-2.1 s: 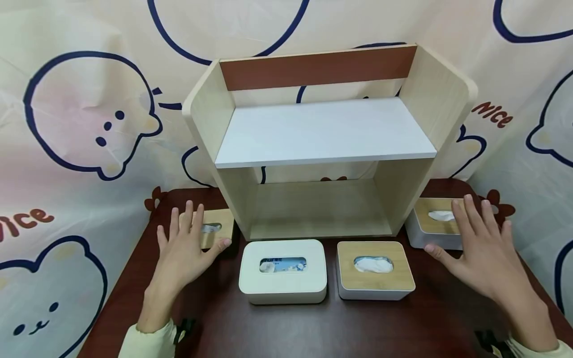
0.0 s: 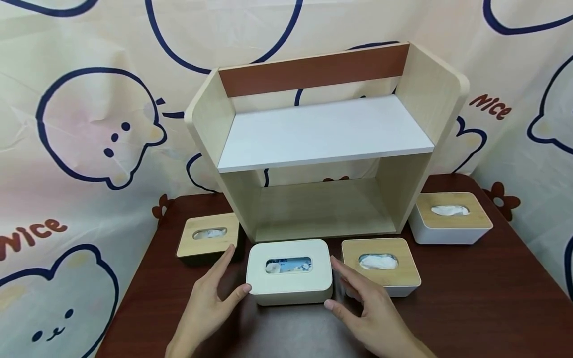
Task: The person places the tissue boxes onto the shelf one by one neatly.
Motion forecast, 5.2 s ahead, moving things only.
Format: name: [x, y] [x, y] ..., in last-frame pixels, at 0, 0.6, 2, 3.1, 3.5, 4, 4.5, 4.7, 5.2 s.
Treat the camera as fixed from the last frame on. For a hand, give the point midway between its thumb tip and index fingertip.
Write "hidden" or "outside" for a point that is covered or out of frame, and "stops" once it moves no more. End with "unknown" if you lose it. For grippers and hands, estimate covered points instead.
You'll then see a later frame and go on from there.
cream tissue box: [289, 271] [289, 271] [288, 268] [283, 237] [286, 231] [288, 221] [290, 214] stops
left hand: [236, 264] [246, 270] [248, 276] [244, 247] [248, 238] [252, 229] [256, 219] stops
right hand: [321, 279] [321, 282] [321, 274] [312, 243] [313, 236] [314, 223] [315, 214] stops

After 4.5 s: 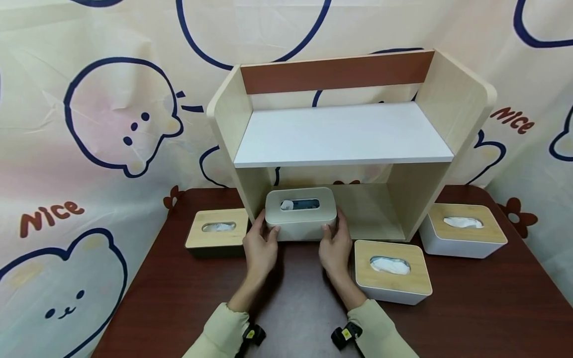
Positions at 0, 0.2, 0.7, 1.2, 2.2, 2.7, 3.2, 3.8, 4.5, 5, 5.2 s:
white tissue box with wooden lid: [392, 271] [392, 271] [392, 271] [392, 271] [392, 271] [392, 271] [391, 270] [391, 270] [391, 269] [381, 247] [376, 238]
left hand: [267, 217] [267, 215] [266, 214] [270, 211] [313, 229] [334, 244] [352, 263] [351, 272] [351, 272] [343, 251] [340, 242]
right hand: [325, 215] [325, 214] [324, 212] [322, 210] [372, 224] [425, 244] [416, 272] [414, 276] [415, 281] [405, 257] [400, 247]

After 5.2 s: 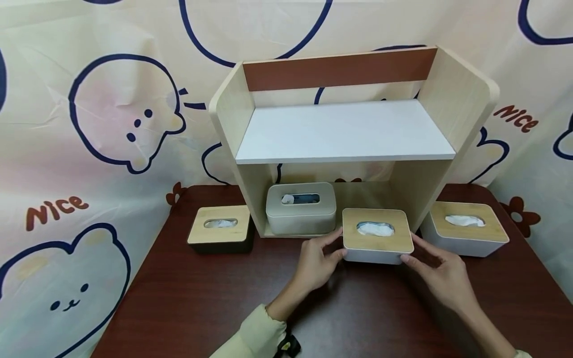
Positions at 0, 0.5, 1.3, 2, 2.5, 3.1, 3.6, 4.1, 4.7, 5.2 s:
white tissue box with wooden lid: [377, 236] [374, 221] [372, 212] stops
left hand: [341, 239] [340, 225] [340, 213] [340, 211] [340, 212] [338, 220] [311, 231] [285, 232] [234, 224] [189, 228]
right hand: [401, 245] [396, 229] [392, 218] [392, 216] [392, 215] [398, 222] [364, 234] [324, 234] [279, 240] [252, 245]

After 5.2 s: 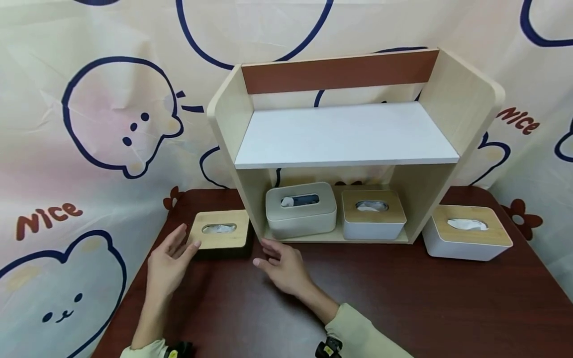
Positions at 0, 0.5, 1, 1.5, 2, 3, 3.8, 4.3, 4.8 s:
dark green tissue box with wooden lid: [220, 234] [220, 234] [219, 235] [219, 234] [218, 237] [217, 255] [241, 256] [278, 242] [302, 227]
left hand: [186, 233] [181, 237] [188, 242] [190, 243] [188, 246] [177, 271] [200, 271] [237, 256] [260, 241]
right hand: [251, 250] [242, 250] [238, 243] [238, 243] [238, 243] [242, 251] [270, 259] [308, 247] [334, 237]

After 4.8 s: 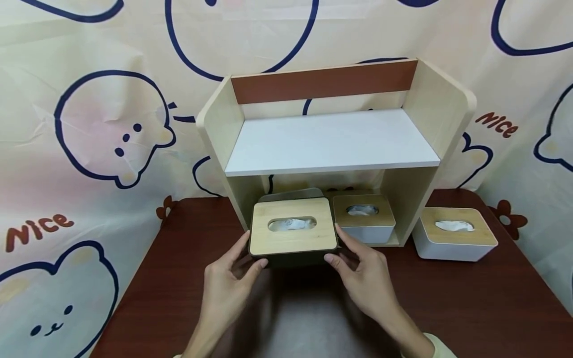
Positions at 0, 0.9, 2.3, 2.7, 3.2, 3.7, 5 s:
dark green tissue box with wooden lid: [293, 232] [299, 224] [281, 191] [276, 175] [279, 146] [276, 139] [277, 135]
left hand: [252, 247] [255, 240] [228, 205] [220, 187] [231, 150] [230, 141] [228, 161]
right hand: [325, 240] [334, 233] [325, 199] [322, 181] [315, 146] [308, 135] [324, 149]

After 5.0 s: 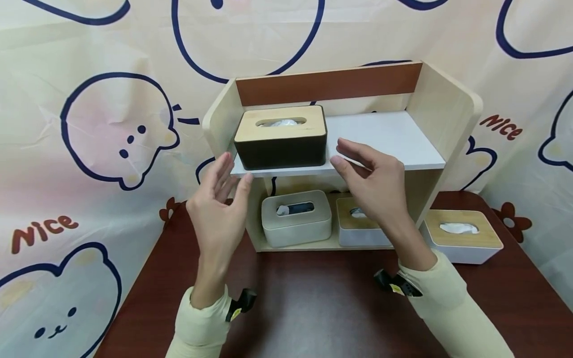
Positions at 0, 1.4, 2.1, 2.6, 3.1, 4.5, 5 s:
white tissue box with wooden lid: [459, 236] [459, 236] [459, 236] [459, 236] [459, 236] [463, 236] [468, 247]
left hand: [234, 163] [309, 221] [359, 236] [392, 244] [413, 250] [433, 245] [435, 252]
right hand: [329, 150] [379, 230] [420, 244] [462, 253] [488, 256] [479, 242] [493, 254]

